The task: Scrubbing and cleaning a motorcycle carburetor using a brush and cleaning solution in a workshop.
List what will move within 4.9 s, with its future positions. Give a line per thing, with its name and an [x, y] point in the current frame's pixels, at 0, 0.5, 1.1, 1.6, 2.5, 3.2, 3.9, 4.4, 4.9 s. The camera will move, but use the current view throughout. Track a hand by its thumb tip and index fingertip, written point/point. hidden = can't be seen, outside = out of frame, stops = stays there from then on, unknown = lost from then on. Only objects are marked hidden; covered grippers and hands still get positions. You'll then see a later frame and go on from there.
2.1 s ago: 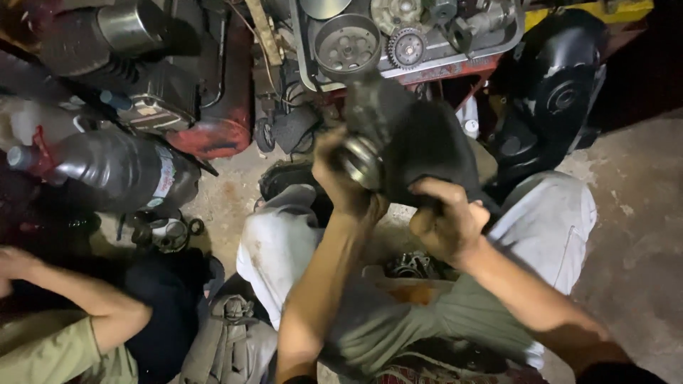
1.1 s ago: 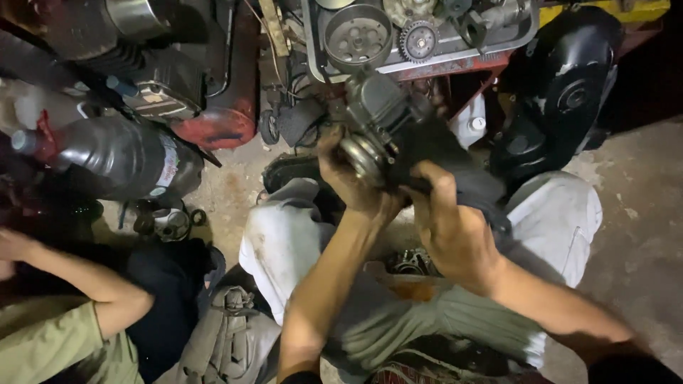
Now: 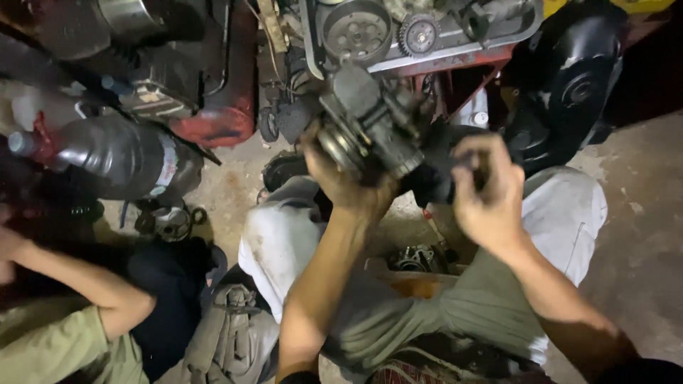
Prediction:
metal motorcycle carburetor: [366, 123] [345, 116] [370, 120] [364, 113] [382, 120] [374, 121] [379, 126] [372, 120] [373, 126]
dark olive rag: [442, 162] [388, 219] stops
paintbrush with red-tipped wooden handle: [439, 236] [433, 230] [431, 227] [443, 188] [520, 78] [483, 167] [549, 123] [519, 182] [522, 177]
left hand: [314, 117]/[361, 86] [294, 113]/[332, 101] [314, 101]/[352, 110] [316, 107]/[356, 87] [333, 113]/[367, 93] [327, 119]/[349, 107] [335, 118]/[374, 98] [329, 118]/[374, 91] [324, 122]/[353, 101]
right hand: [458, 165]/[451, 157] [400, 219]/[404, 212] [431, 235]/[436, 233] [455, 205]/[449, 184] [457, 123]/[455, 104] [444, 169]/[440, 153] [502, 98]/[503, 108] [453, 157]/[472, 152] [454, 176]/[463, 165]

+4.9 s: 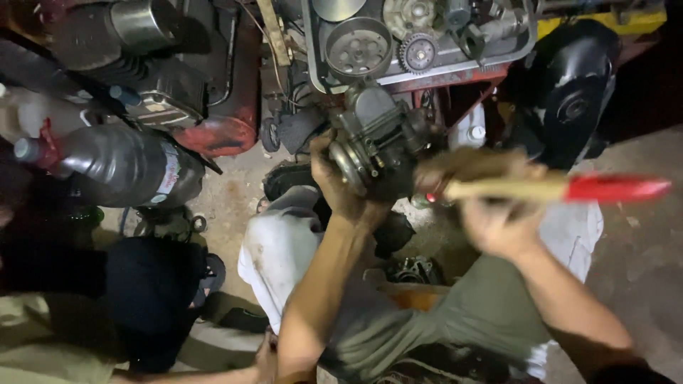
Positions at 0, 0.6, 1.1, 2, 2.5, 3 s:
metal motorcycle carburetor: [376, 139] [378, 135] [376, 137] [363, 142] [356, 135] [352, 133]
paintbrush with red-tipped wooden handle: [523, 190] [507, 223] [504, 238] [545, 160] [506, 237] [477, 240]
left hand: [328, 134]/[357, 114] [331, 133]/[367, 110] [328, 136]/[361, 108] [316, 137]/[379, 99] [306, 138]/[354, 107] [297, 143]/[352, 107]
right hand: [456, 188]/[465, 178] [448, 188]/[446, 200] [455, 217]/[453, 208] [493, 165]/[534, 151] [495, 233]/[474, 231] [442, 232]/[427, 222]

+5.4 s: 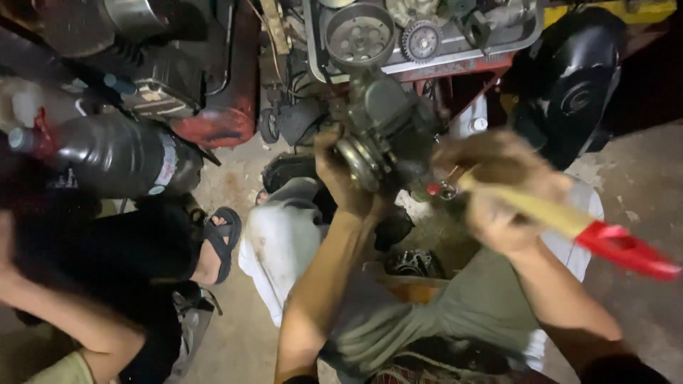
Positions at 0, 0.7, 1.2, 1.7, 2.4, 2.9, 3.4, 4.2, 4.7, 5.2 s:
metal motorcycle carburetor: [382, 130] [379, 129] [384, 130] [368, 124] [412, 124] [387, 124] [402, 142] [397, 175] [397, 161] [381, 140]
paintbrush with red-tipped wooden handle: [539, 210] [522, 216] [544, 184] [535, 243] [506, 144] [485, 205] [558, 79] [590, 124] [568, 173] [528, 229]
left hand: [334, 129]/[359, 114] [332, 130]/[350, 124] [334, 128]/[357, 115] [318, 124]/[349, 103] [365, 120]/[391, 110] [344, 109]/[383, 93] [368, 132]/[367, 100] [380, 131]/[391, 144] [410, 149]/[388, 106] [382, 135]/[350, 98]
right hand: [461, 176]/[462, 190] [456, 183]/[450, 168] [456, 163]/[460, 176] [488, 229]/[465, 212] [424, 175]/[443, 189] [458, 183]/[460, 144] [504, 97]/[479, 57] [515, 149]/[592, 115] [479, 172]/[479, 151] [443, 197]/[435, 192]

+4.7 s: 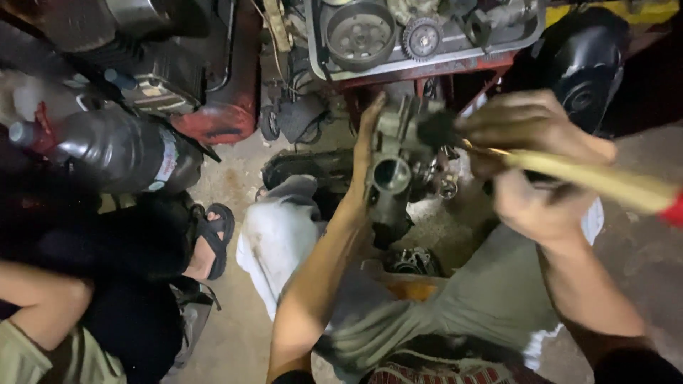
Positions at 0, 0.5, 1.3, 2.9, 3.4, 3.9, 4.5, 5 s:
metal motorcycle carburetor: [395, 158] [379, 137] [387, 132] [371, 95] [381, 107] [377, 117] [377, 123] [374, 126]
dark olive rag: [392, 230] [392, 230] [392, 230] [396, 226] [423, 152] [403, 174] [425, 160] [413, 170]
paintbrush with red-tipped wooden handle: [566, 171] [524, 227] [532, 215] hidden hidden [409, 244] stops
left hand: [408, 146]/[386, 102] [380, 132]/[348, 94] [359, 120]/[349, 86] [332, 79]/[358, 61] [354, 107]/[337, 76] [386, 121]/[333, 90] [341, 118]/[333, 90] [335, 122]/[326, 95]
right hand: [477, 169]/[477, 148] [440, 194]/[432, 188] [448, 198]/[442, 196] [413, 225]/[410, 220] [403, 180]/[433, 130] [397, 214]/[395, 183] [405, 179]/[409, 165] [401, 212]/[398, 197]

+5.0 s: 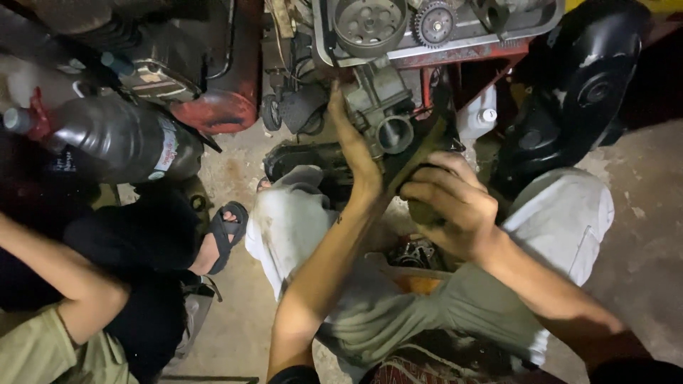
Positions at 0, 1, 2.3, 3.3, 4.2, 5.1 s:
metal motorcycle carburetor: [384, 115] [396, 132] [404, 107] [392, 116] [400, 117] [409, 107]
dark olive rag: [425, 160] [434, 191] [432, 133] [491, 133] [450, 154] [456, 152]
left hand: [344, 110]/[336, 82] [344, 105]/[355, 90] [366, 104]/[385, 99] [350, 93]/[373, 90] [359, 106]/[382, 100] [353, 99]/[386, 111]
right hand: [410, 203]/[407, 188] [422, 223]/[427, 201] [424, 192]/[420, 177] [544, 153]/[539, 135] [432, 191]/[444, 160] [433, 164]/[447, 144]

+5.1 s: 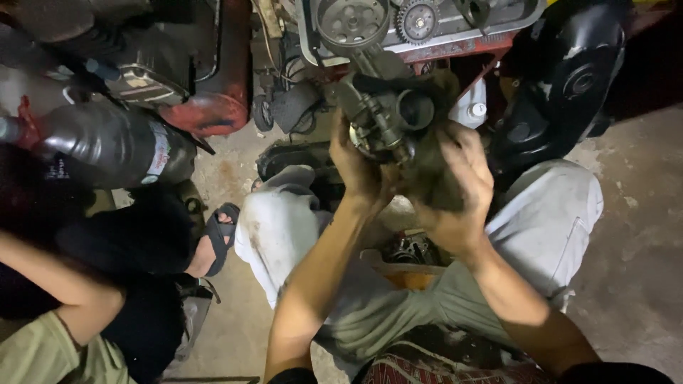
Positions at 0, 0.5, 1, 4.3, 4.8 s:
metal motorcycle carburetor: [386, 107] [405, 110] [394, 120] [418, 127] [411, 127]
dark olive rag: [435, 149] [447, 157] [440, 165] [465, 102] [451, 106]
left hand: [330, 102]/[363, 112] [350, 97]/[380, 97] [363, 95]/[390, 92] [376, 112]/[387, 101] [391, 136]/[389, 103]
right hand: [412, 163]/[424, 142] [427, 185]/[436, 161] [429, 184]/[425, 172] unknown

